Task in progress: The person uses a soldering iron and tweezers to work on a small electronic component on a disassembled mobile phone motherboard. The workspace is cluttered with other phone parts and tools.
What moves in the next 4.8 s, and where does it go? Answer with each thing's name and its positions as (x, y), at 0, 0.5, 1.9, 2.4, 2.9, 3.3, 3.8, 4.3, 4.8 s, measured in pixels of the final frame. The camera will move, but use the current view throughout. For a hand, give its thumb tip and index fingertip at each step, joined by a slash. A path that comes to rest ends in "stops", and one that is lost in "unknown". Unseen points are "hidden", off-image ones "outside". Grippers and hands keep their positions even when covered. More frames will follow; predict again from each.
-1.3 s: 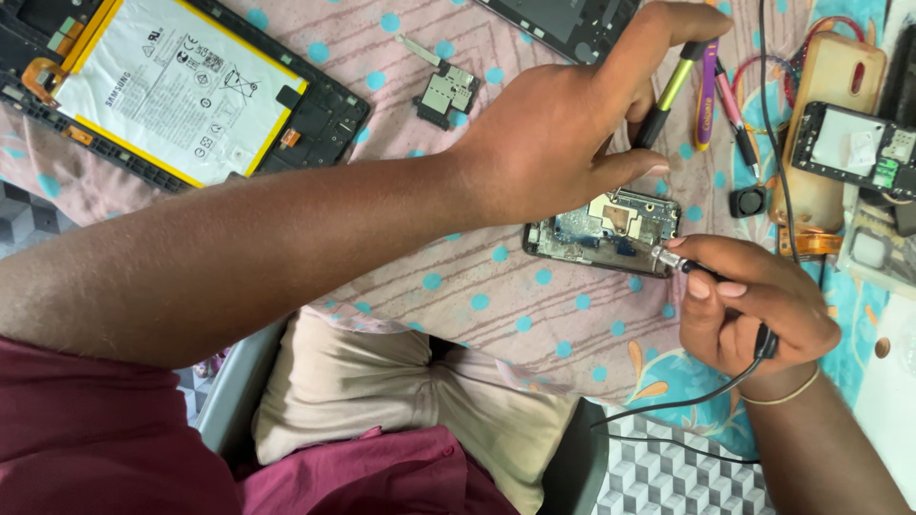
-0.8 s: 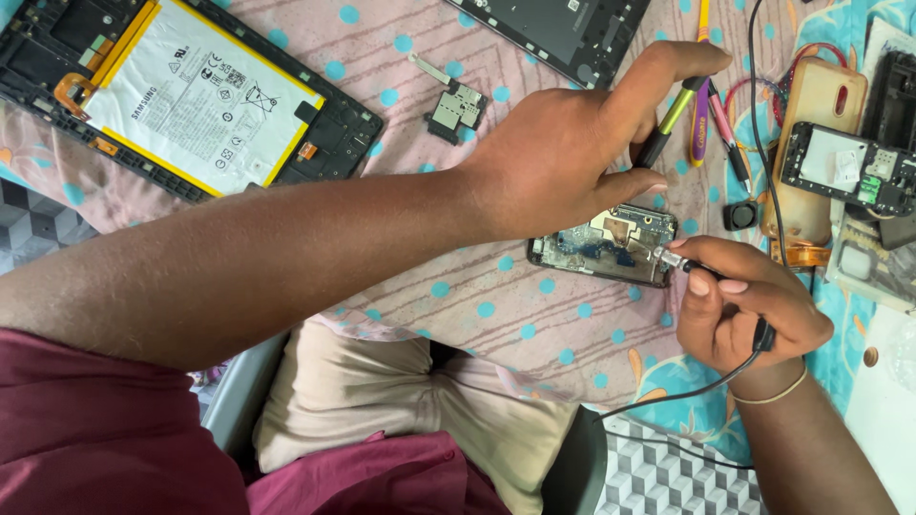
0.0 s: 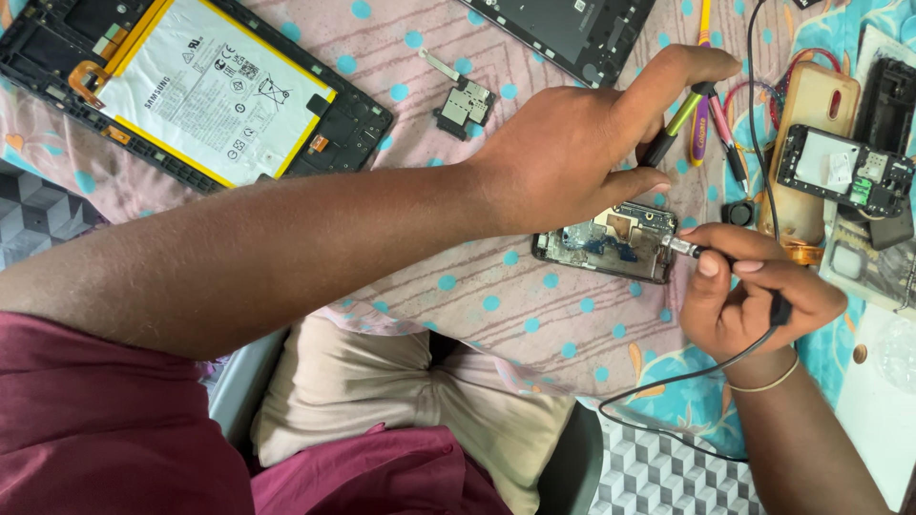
black corded soldering iron: (707, 255) (720, 249) (739, 207) (722, 210) (737, 211) (744, 223) (725, 253) (709, 271) (717, 267)
left hand: (657, 184)/(718, 65) (658, 188)/(718, 70) (664, 188)/(724, 69) stops
right hand: (707, 247)/(741, 259) (717, 237)/(751, 241) (729, 198)/(782, 195) (727, 201)/(782, 205) (738, 196)/(792, 206) (744, 208)/(775, 222) (716, 234)/(741, 248) (702, 252)/(760, 270) (709, 253)/(770, 272)

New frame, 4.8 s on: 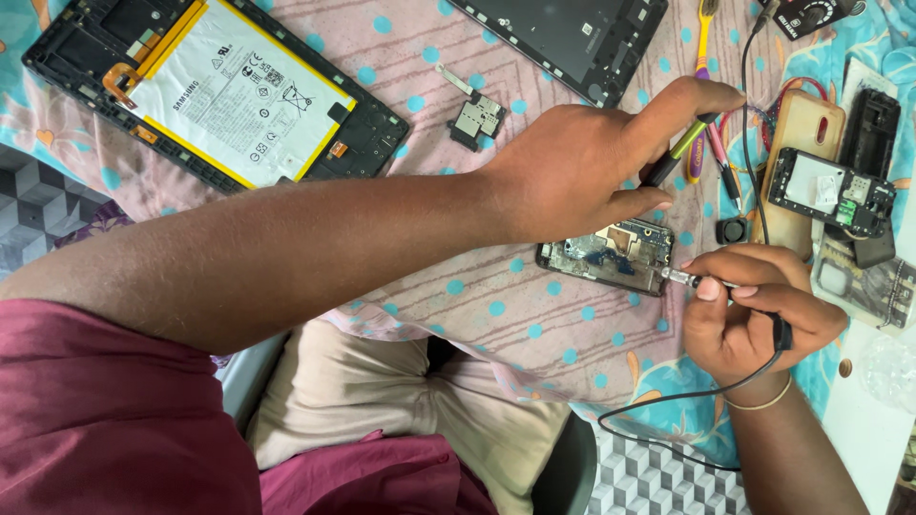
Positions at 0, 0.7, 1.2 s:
black corded soldering iron: (707, 283) (688, 279) (661, 280)
left hand: (655, 207)/(724, 96) (662, 211)/(739, 101) (669, 204)/(746, 107)
right hand: (699, 269)/(757, 289) (680, 273)/(735, 288) (651, 280)/(695, 299)

